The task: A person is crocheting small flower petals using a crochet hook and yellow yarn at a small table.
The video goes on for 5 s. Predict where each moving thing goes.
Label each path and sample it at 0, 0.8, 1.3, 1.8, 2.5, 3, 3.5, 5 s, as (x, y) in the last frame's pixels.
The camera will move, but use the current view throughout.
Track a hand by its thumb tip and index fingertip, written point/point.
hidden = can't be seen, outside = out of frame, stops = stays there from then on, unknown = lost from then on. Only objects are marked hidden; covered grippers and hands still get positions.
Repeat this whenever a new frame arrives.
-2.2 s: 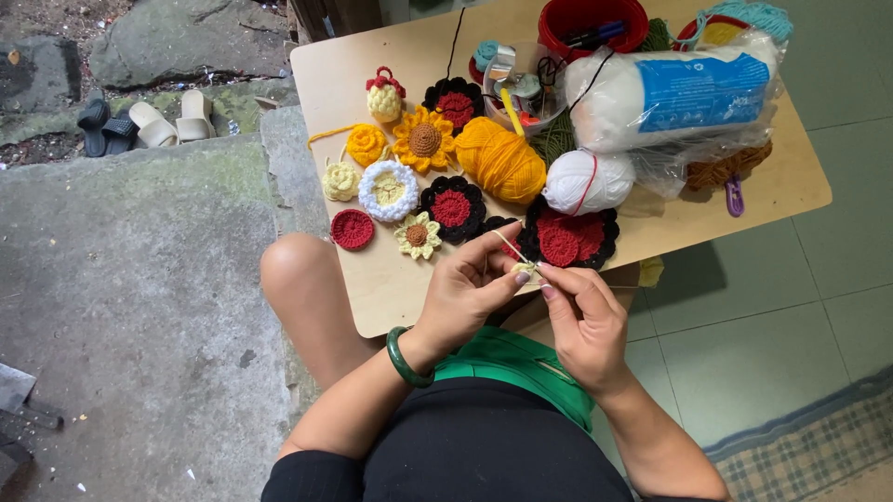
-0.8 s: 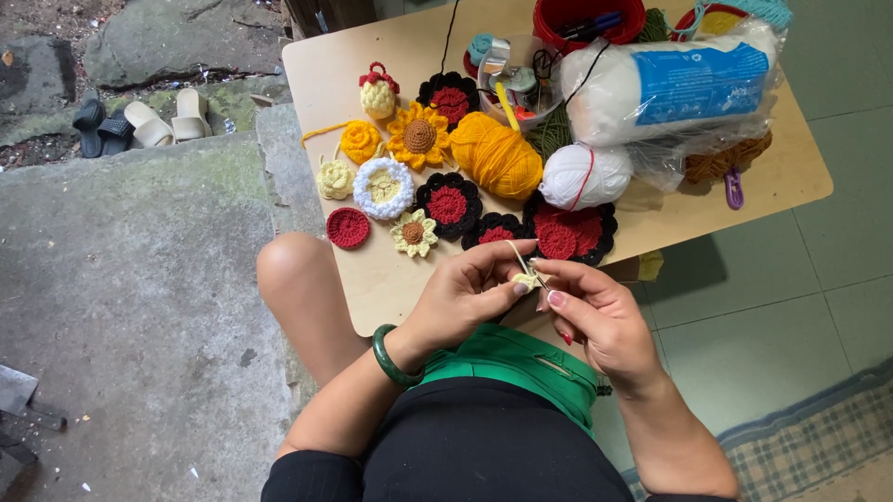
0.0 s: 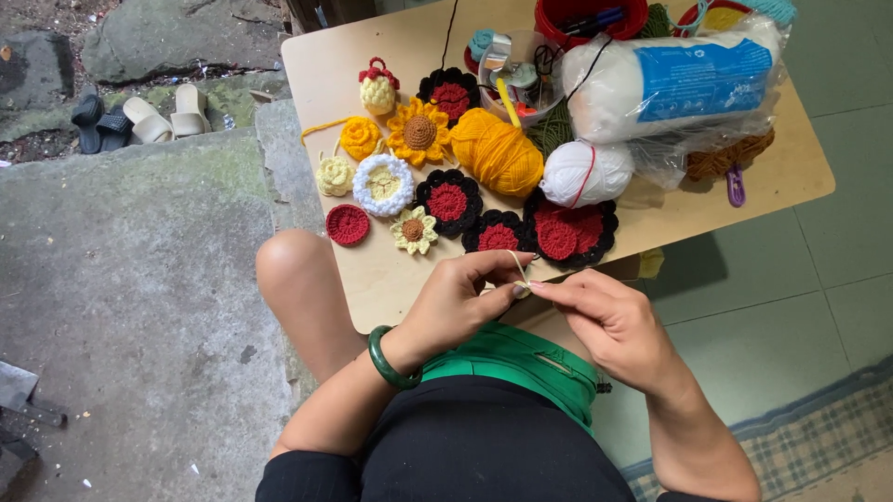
small pale yellow crochet piece: (520, 289) (521, 262) stops
crochet hook: hidden hidden hidden (537, 265) (553, 282) (547, 283) (548, 283) (542, 273)
left hand: (522, 292)/(532, 260) (517, 263)/(519, 229) (526, 268)/(523, 225) (523, 269)/(532, 240) (533, 275)/(542, 240) (531, 273)/(540, 243) (526, 285)/(538, 242) (523, 270)/(520, 225)
right hand: (561, 300)/(532, 287) (540, 277)/(524, 262) (535, 271)/(526, 259) (566, 290)/(534, 265) (562, 290)/(544, 259) (554, 291)/(536, 260) (554, 289)/(537, 259) (545, 278)/(542, 263)

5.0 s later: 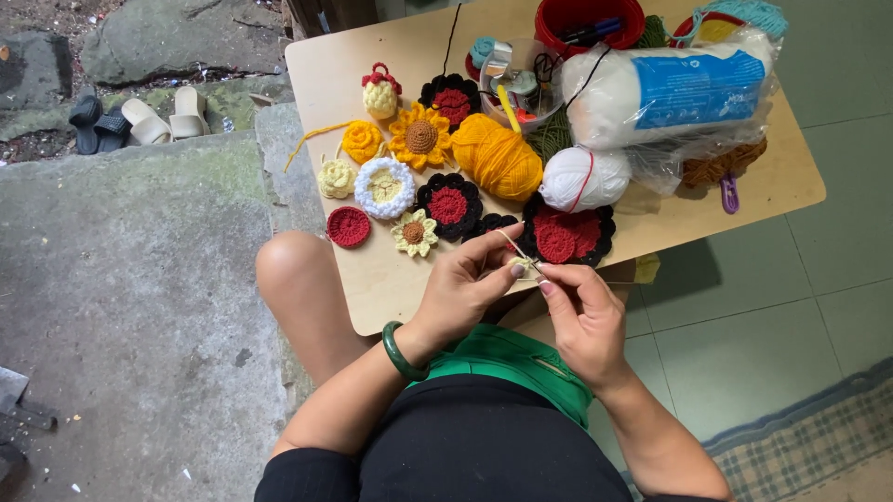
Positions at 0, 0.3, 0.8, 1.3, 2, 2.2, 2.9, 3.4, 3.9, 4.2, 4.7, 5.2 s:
crochet hook: (541, 276) (540, 273) (542, 286) (541, 285) (551, 293) (550, 292) (550, 288) hidden hidden hidden (540, 289) (537, 275)
left hand: (522, 272)/(520, 228) (523, 275)/(526, 234) (518, 281)/(535, 247) (517, 282)/(536, 250) (533, 283)/(538, 246) (529, 281)/(532, 248) (532, 285)/(533, 245) (528, 284)/(530, 248) (527, 283)/(536, 254) (530, 277)/(538, 262) (522, 272)/(536, 252) (531, 273)/(530, 235)
right hand: (544, 280)/(541, 266) (549, 285)/(542, 272) (559, 298)/(548, 292) (556, 301)/(546, 294) (558, 299)/(543, 271) (558, 298)/(543, 271) (556, 294)/(541, 267) (554, 299)/(528, 281) (555, 299)/(530, 287) (554, 294)/(530, 283) (543, 294)/(531, 272) (541, 289)/(531, 266)

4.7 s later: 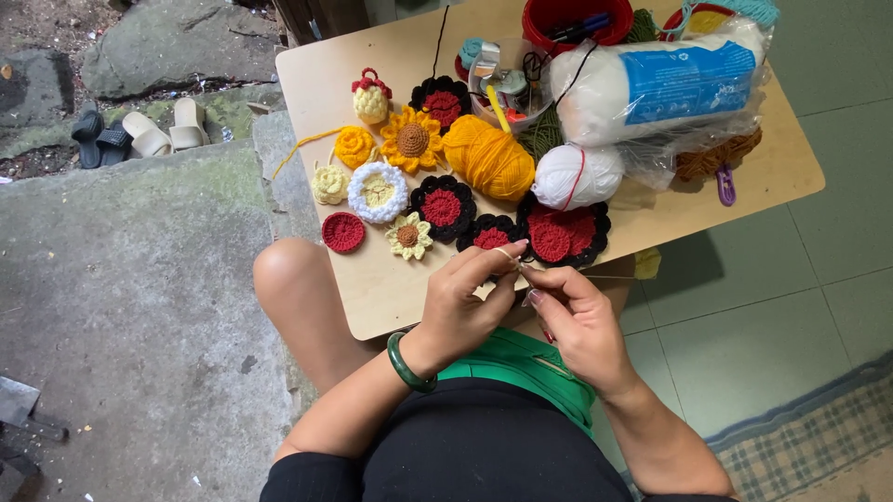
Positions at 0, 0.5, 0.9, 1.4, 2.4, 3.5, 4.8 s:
left hand: (513, 271)/(525, 250) (522, 271)/(518, 234) (513, 263)/(522, 242) (522, 272)/(509, 224) (517, 270)/(504, 216) (524, 278)/(525, 237) (517, 280)/(506, 212)

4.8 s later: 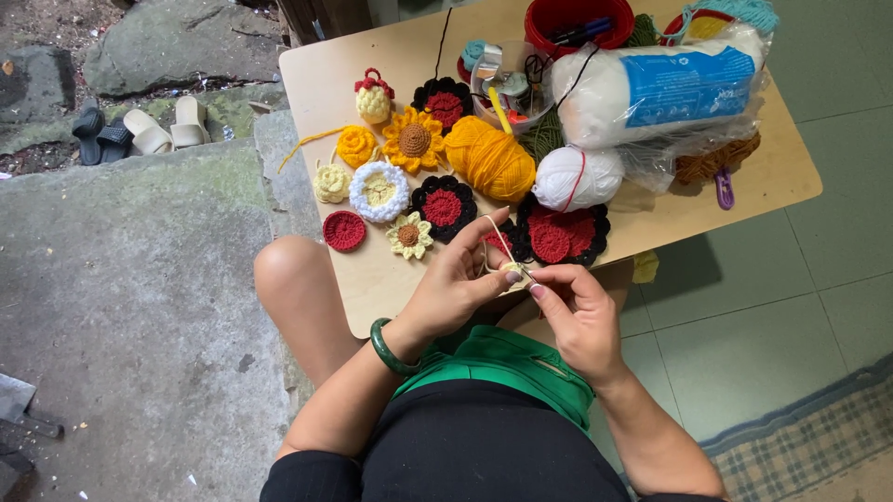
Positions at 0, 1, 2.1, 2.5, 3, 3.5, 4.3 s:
crochet hook: (532, 280) (529, 283) (537, 285) (534, 287) (533, 293) (545, 295) (543, 295)
left hand: (518, 280)/(507, 212) (507, 285)/(517, 231) (524, 299)/(519, 219) (517, 293)/(523, 228) (512, 297)/(529, 233) (526, 299)/(537, 228) (478, 271)/(474, 258)
right hand: (532, 286)/(530, 272) (546, 295)/(535, 294) (546, 296)/(538, 283) (553, 298)/(538, 291) (550, 311)/(538, 300) (550, 300)/(536, 278) (541, 286)/(524, 266)

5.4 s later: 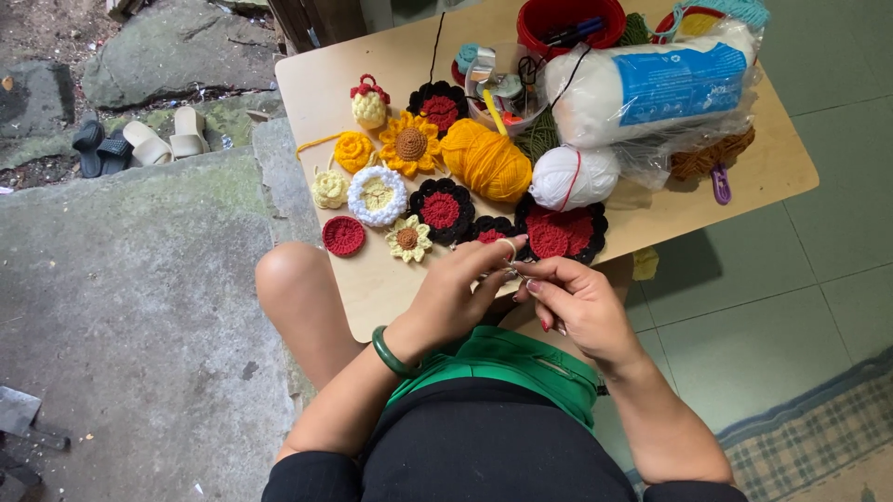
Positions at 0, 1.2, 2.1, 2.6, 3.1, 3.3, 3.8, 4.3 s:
small pale yellow crochet piece: (511, 273) (504, 278) (515, 284) (511, 289) (507, 292) (509, 294) (518, 287) (520, 281)
left hand: (509, 274)/(520, 244) (508, 284)/(503, 224) (517, 290)/(517, 228) (515, 293)/(521, 235) (508, 294)/(524, 241) (510, 297)/(527, 241) (521, 297)/(524, 226) (524, 296)/(517, 222)
right hand: (531, 284)/(518, 267) (540, 294)/(534, 286) (546, 298)/(537, 278) (547, 296)/(537, 283) (550, 300)/(538, 294) (552, 304)/(539, 295) (547, 293)/(530, 273) (547, 286)/(532, 264)

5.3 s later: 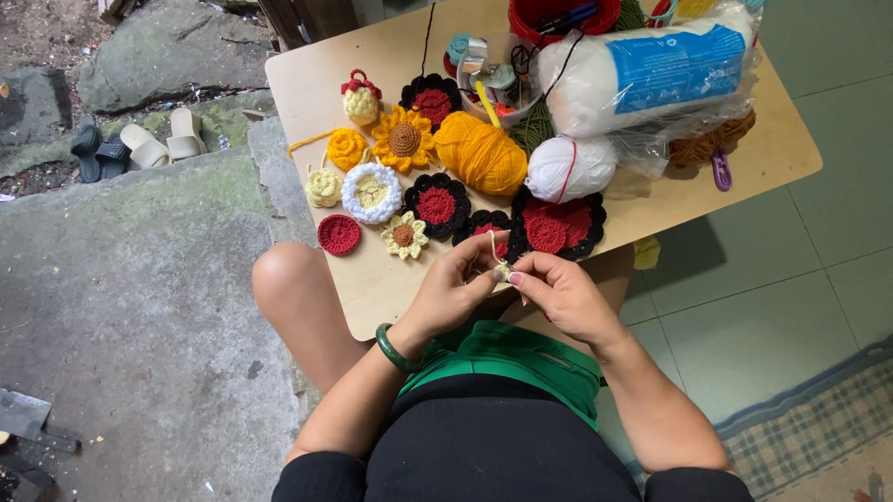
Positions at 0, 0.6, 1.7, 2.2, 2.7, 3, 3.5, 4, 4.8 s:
small pale yellow crochet piece: (502, 272) (516, 275) (504, 289) (517, 303) (511, 283) (510, 285) (509, 289) (512, 278) (503, 260)
crochet hook: (522, 294) (527, 292) (525, 293) (536, 297) (528, 287) (528, 288) (524, 287) (525, 276) (525, 268)
left hand: (500, 277)/(508, 233) (479, 270)/(488, 218) (500, 295)/(500, 222) (492, 313)/(487, 314) (510, 287)/(517, 249) (507, 286)/(512, 244) (512, 293)/(511, 234) (511, 283)/(506, 228) (504, 265)/(496, 218)
right hand: (511, 275)/(503, 279) (523, 279)/(513, 279) (529, 297)/(509, 277) (543, 305)/(523, 284) (534, 296)/(518, 273) (535, 297)/(520, 273) (535, 295)/(520, 274) (536, 284)/(520, 264) (529, 271)/(517, 252)

